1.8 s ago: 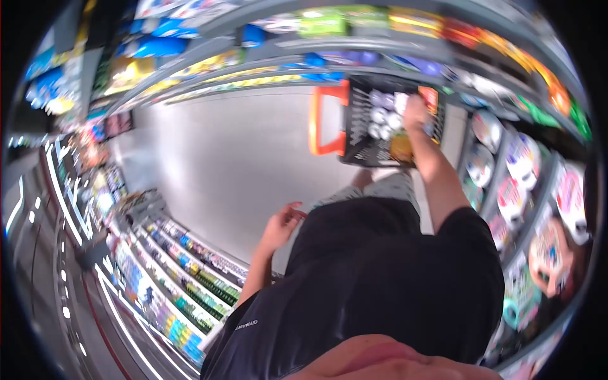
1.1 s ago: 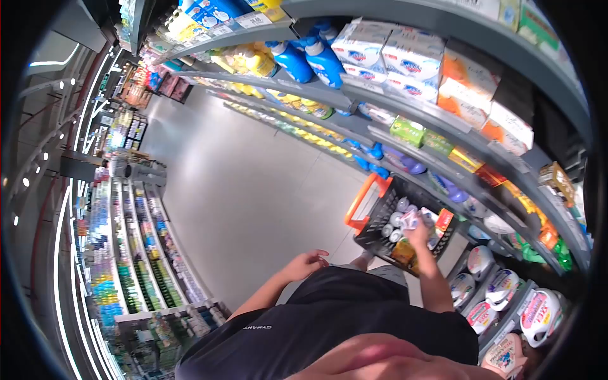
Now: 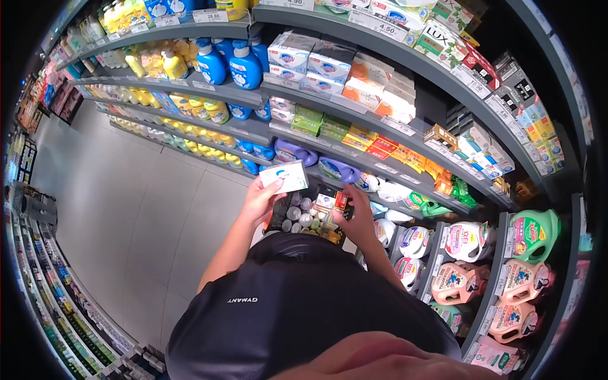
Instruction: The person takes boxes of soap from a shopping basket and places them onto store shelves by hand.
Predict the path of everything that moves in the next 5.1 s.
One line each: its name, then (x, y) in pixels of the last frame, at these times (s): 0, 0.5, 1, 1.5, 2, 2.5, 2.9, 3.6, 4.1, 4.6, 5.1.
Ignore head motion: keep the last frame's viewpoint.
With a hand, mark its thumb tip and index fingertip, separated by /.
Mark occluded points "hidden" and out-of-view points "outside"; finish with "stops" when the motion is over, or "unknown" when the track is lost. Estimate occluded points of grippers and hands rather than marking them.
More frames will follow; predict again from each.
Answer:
white soap box: (284, 178) (257, 164) (280, 178) (295, 198) (253, 132) (269, 116) (282, 119) stops
left hand: (284, 184)/(285, 175) (253, 167)/(256, 157) (275, 181)/(277, 172) (287, 206)/(286, 190) (252, 140)/(248, 132) (262, 121)/(259, 115) (274, 126)/(270, 116) (276, 121)/(275, 114) (274, 133)/(272, 124) (284, 228)/(289, 223) (283, 247)/(287, 242)
right hand: (334, 213)/(348, 186) (337, 212)/(346, 190) (328, 214)/(332, 198) (304, 209)/(309, 194) (291, 221)/(290, 212) (293, 235)/(294, 230) (291, 238)/(293, 234) (289, 243)/(290, 240) (298, 247)/(300, 243) (307, 230)/(314, 228) (314, 201)/(330, 197)

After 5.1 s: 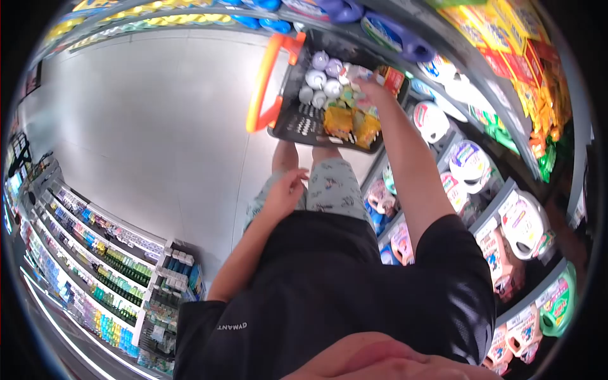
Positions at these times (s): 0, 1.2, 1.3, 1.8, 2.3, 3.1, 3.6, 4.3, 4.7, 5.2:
white soap box with blue logo: (359, 75) (365, 87) (365, 96) (329, 145) (264, 79) outside outside outside stops
left hand: (299, 184)/(306, 172) (303, 200)/(308, 184) (299, 202)/(306, 186) (300, 185)/(283, 150) (242, 105)/(234, 70) outside outside outside outside outside
right hand: (351, 80)/(377, 73) (360, 96)/(375, 76) (360, 108)/(374, 85) (336, 168)/(340, 122) (281, 139)/(326, 62) outside outside outside outside outside

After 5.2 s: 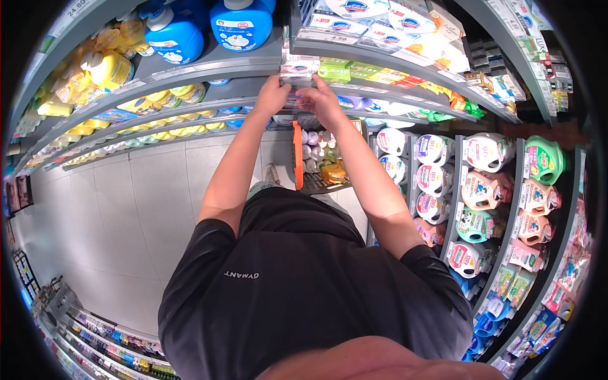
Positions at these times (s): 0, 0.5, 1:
left hand: (286, 85)/(284, 74) (277, 122)/(272, 100) (264, 185)/(266, 170)
right hand: (306, 91)/(315, 78) (328, 147)/(322, 144) (344, 161)/(342, 160)

